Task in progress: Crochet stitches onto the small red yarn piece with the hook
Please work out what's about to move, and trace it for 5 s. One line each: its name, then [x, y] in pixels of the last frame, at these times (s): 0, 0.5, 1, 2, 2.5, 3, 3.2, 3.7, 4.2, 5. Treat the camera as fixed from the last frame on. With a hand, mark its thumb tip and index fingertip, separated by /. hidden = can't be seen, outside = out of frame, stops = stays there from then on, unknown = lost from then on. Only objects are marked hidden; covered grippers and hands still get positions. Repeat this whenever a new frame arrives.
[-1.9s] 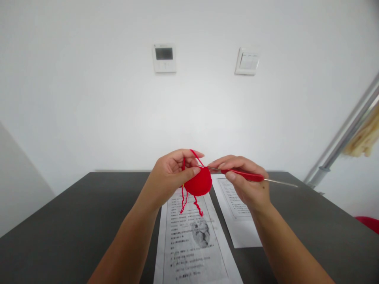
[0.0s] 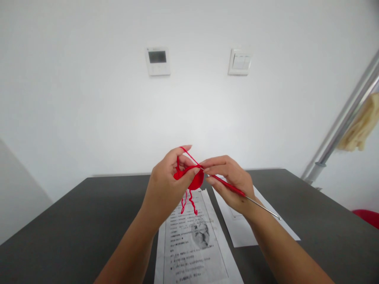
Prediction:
small red crocheted piece: [194, 178] [199, 174] [199, 174] [192, 177] [196, 184] [192, 175] [198, 181] [191, 182] [175, 178] [182, 187]
red-handled crochet hook: [230, 186] [220, 190] [220, 190] [242, 192] [236, 180] [230, 184] [229, 184] [223, 189] [235, 184] [239, 182]
left hand: [197, 166]/[191, 148] [207, 163]/[195, 149] [207, 163]/[197, 151] [199, 172]/[195, 161] [199, 172]/[198, 164] [199, 167]/[199, 154] [203, 172]/[203, 149] [199, 173]/[206, 157] [191, 169]/[201, 149] [194, 176]/[199, 160]
right hand: [207, 179]/[203, 176] [203, 175]/[200, 174] [205, 173]/[201, 174] [216, 184]/[209, 185] [212, 176]/[209, 176] [208, 176]/[200, 175] [206, 175]/[200, 175] [201, 176]/[197, 175] [209, 179]/[203, 178] [218, 180]/[216, 176]

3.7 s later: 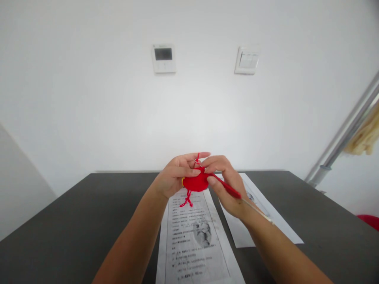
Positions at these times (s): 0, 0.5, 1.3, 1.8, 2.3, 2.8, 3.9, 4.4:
small red crocheted piece: [196, 181] [180, 176] [187, 186] [196, 176] [196, 176] [198, 176] [206, 176] [193, 173]
red-handled crochet hook: [229, 189] [242, 185] [247, 182] [246, 185] [247, 176] [254, 179] [234, 194] [241, 174]
left hand: [205, 172]/[210, 157] [197, 168]/[207, 148] [200, 175]/[205, 159] [207, 171]/[206, 151] [199, 164]/[200, 153] [204, 166]/[201, 153] [214, 164]/[203, 149] [201, 163]/[197, 149]
right hand: [206, 176]/[202, 174] [215, 179]/[210, 178] [224, 180]/[224, 176] [218, 178]/[215, 175] [230, 172]/[226, 170] [230, 174]/[228, 174] [213, 180]/[211, 179] [219, 169]/[216, 169]

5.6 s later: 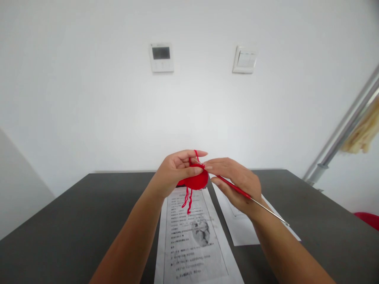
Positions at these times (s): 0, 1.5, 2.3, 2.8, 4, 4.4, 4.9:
small red crocheted piece: [197, 178] [188, 180] [190, 184] [196, 179] [199, 180] [199, 177] [200, 176]
red-handled crochet hook: [236, 189] [237, 184] [244, 174] [244, 181] [255, 182] [249, 192] [245, 192]
left hand: [204, 169]/[205, 155] [199, 172]/[207, 154] [203, 176]/[202, 167] [206, 169]/[207, 158] [200, 170]/[204, 161] [195, 165]/[205, 166] [197, 165]/[206, 169]
right hand: [211, 178]/[201, 171] [212, 177]/[204, 174] [227, 172]/[220, 170] [219, 175]/[213, 173] [228, 173]/[221, 181] [222, 177]/[214, 184] [219, 178]/[210, 183]

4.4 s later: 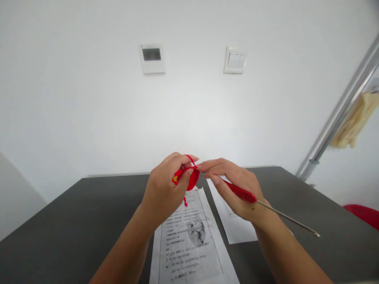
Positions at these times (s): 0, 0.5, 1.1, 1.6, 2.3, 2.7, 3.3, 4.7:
small red crocheted piece: [190, 177] [191, 177] [196, 179] [191, 179] [181, 168] [185, 172] [189, 178] [168, 177]
red-handled crochet hook: [237, 190] [233, 191] [231, 186] [226, 190] [219, 173] [232, 171] [218, 182] [224, 181]
left hand: [186, 166]/[196, 166] [188, 166]/[197, 169] [192, 169]/[197, 165] [196, 169]/[191, 150] [185, 158]/[186, 149] [192, 165]/[191, 158] [196, 171]/[197, 160] [181, 169]/[186, 157]
right hand: [211, 177]/[203, 184] [209, 178]/[200, 183] [208, 174]/[201, 176] [205, 184]/[196, 176] [200, 168]/[193, 164] [210, 170]/[204, 169] [200, 176]/[187, 171] [206, 179]/[200, 176]

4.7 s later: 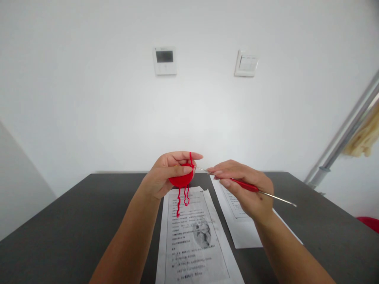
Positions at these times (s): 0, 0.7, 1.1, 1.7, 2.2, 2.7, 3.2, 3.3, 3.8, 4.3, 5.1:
small red crocheted piece: [181, 177] [182, 180] [186, 182] [196, 184] [199, 180] [199, 180] [199, 179] [199, 179] [198, 177] [203, 179] [202, 171]
red-handled crochet hook: [239, 183] [244, 189] [247, 182] [234, 194] [240, 179] [245, 173] [250, 177] [250, 178] [249, 183] [241, 176] [222, 187]
left hand: [195, 169]/[198, 158] [195, 176]/[198, 169] [199, 181]/[196, 175] [206, 181]/[203, 173] [205, 167]/[204, 161] [203, 168]/[204, 158] [200, 167]/[201, 156] [201, 167]/[201, 156] [194, 167]/[203, 157] [199, 169]/[208, 167] [208, 163]/[200, 147]
right hand: [219, 180]/[215, 177] [223, 189]/[216, 186] [229, 183]/[224, 184] [212, 185]/[204, 181] [218, 175]/[214, 174] [231, 169]/[228, 170] [231, 171]/[226, 174] [232, 172]/[225, 173] [226, 174]/[220, 179] [219, 169]/[213, 176] [210, 173]/[203, 169]

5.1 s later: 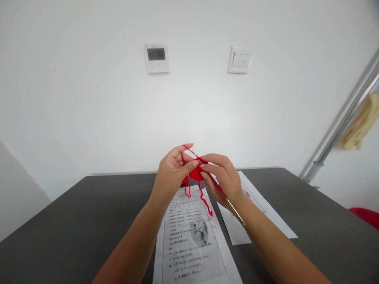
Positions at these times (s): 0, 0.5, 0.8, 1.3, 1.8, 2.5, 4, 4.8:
small red crocheted piece: [197, 170] [188, 173] [195, 181] [191, 175] [193, 165] [191, 180] [186, 180] [191, 176]
red-handled crochet hook: [217, 185] [232, 174] [232, 168] [229, 180] [214, 183] [231, 178] [232, 167] [236, 176]
left hand: [202, 162]/[195, 146] [193, 165]/[196, 158] [199, 173]/[199, 163] [201, 170]/[200, 154] [198, 163]/[195, 143] [201, 172]/[205, 157] [197, 176]/[194, 171] [202, 168]/[202, 159]
right hand: [204, 172]/[197, 168] [211, 173]/[205, 173] [215, 166]/[212, 167] [208, 176]/[198, 173] [203, 172]/[196, 165] [208, 175]/[204, 172] [220, 162]/[217, 164] [213, 172]/[209, 170]

